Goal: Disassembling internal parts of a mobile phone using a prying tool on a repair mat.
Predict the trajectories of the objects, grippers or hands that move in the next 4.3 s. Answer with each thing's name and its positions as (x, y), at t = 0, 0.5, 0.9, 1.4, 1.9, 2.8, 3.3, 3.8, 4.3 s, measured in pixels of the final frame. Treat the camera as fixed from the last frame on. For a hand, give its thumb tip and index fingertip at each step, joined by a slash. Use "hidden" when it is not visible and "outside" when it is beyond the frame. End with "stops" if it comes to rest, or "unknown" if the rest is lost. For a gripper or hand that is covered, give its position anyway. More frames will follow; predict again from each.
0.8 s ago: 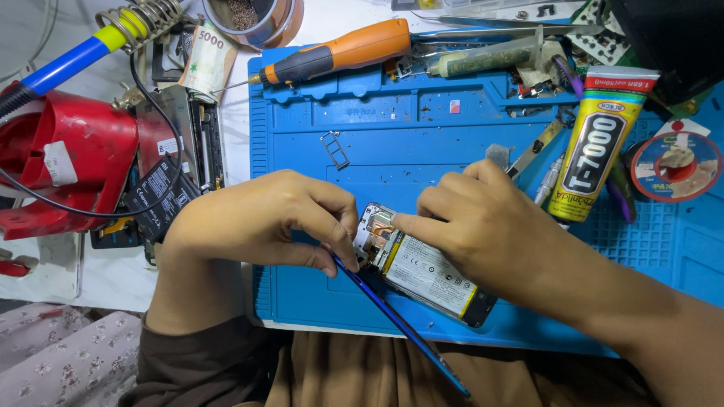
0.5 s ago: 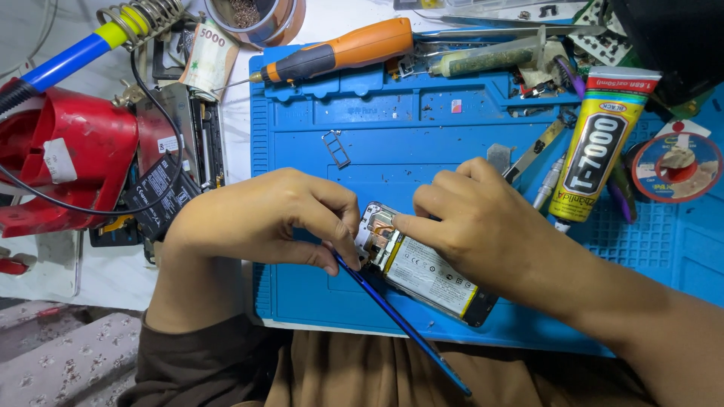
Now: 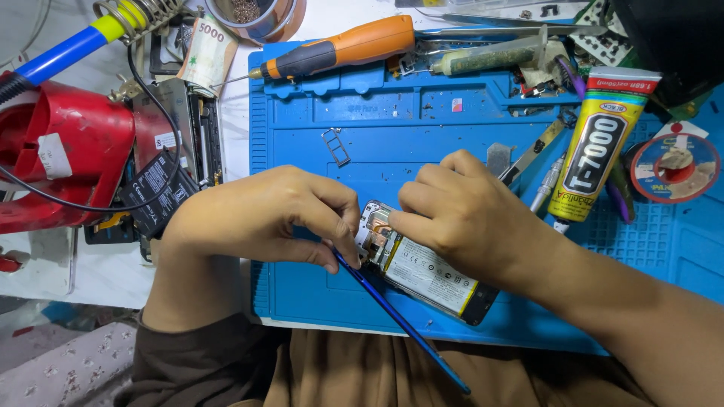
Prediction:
right hand: (400, 203)/(417, 223) (397, 217)/(414, 235) (415, 230)/(400, 231) (420, 236)/(395, 226) (417, 222)/(404, 220) (417, 223)/(411, 234) (411, 236)/(399, 239) (482, 184)/(444, 182) outside

